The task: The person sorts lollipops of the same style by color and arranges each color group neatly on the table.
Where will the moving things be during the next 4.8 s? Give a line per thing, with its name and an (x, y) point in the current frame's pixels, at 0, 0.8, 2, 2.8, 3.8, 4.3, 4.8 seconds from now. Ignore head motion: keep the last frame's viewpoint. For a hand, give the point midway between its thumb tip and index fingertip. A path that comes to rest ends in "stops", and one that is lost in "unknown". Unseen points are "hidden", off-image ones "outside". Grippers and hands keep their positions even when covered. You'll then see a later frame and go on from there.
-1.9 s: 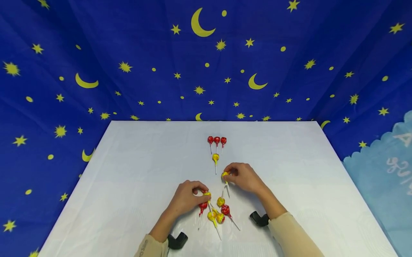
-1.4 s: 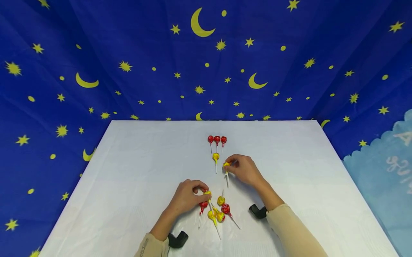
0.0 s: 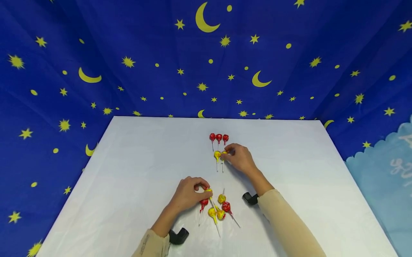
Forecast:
yellow lollipop: (209, 192) (210, 193) (209, 192) (209, 192) (209, 191) (210, 189) (209, 176)
left hand: (209, 192) (210, 191) (209, 191) (210, 190) (210, 189) (209, 187) (209, 174)
right hand: (222, 154) (220, 165) (218, 200) (217, 204) stops

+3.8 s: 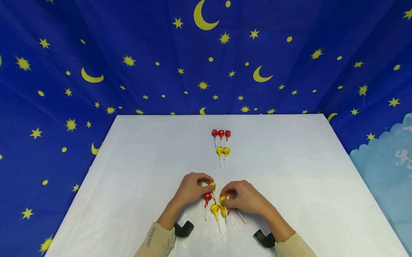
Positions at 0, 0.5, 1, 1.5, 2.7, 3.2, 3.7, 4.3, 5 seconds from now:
yellow lollipop: (212, 186) (212, 184) (212, 171) (212, 159) (214, 151) stops
left hand: (213, 185) (211, 183) (211, 170) (212, 156) (213, 148) (210, 147) (208, 158) (206, 175) (206, 195)

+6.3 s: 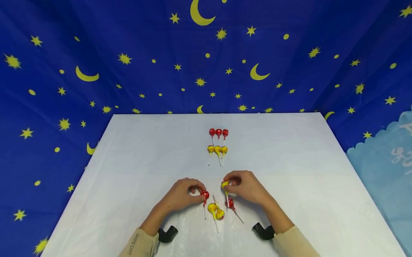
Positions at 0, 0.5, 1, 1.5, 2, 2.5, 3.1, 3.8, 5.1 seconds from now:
yellow lollipop: (225, 186) (230, 172) (234, 158) (233, 152) stops
right hand: (222, 186) (228, 172) (232, 158) (230, 152) (229, 151) (230, 150) (229, 157) (230, 175) (225, 204)

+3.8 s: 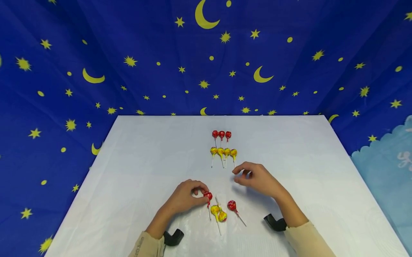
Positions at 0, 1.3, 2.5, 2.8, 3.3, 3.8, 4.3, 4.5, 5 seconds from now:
red lollipop: (208, 196) (208, 195) (211, 161) (210, 151) (209, 142) (210, 133) stops
left hand: (207, 196) (207, 195) (209, 161) (209, 151) (207, 141) (209, 132) stops
right hand: (233, 177) (228, 206) stops

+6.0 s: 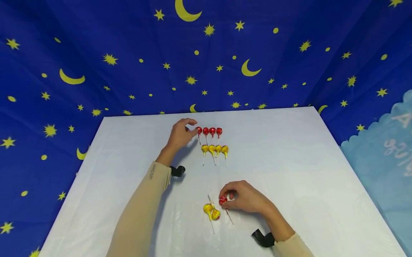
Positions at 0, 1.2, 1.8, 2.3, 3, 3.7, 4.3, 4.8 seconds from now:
red lollipop: (223, 201) (222, 202) (222, 202) (221, 202) (221, 202) (224, 187) (229, 165) (230, 151)
left hand: (195, 127) (204, 174) (204, 191) (205, 204) (207, 210) stops
right hand: (219, 203) (218, 203) (218, 203) (218, 203) (218, 203) (221, 187) (226, 165) (226, 151)

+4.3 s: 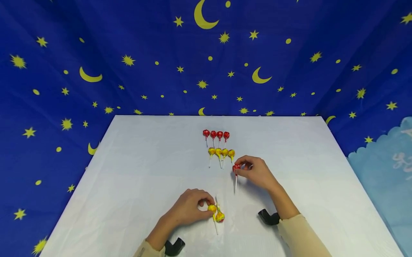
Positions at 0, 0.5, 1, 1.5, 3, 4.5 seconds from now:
red lollipop: (236, 168) (238, 155) (237, 144) (236, 137) stops
right hand: (233, 168) (234, 155) (233, 143) (233, 137) (232, 133) (230, 155)

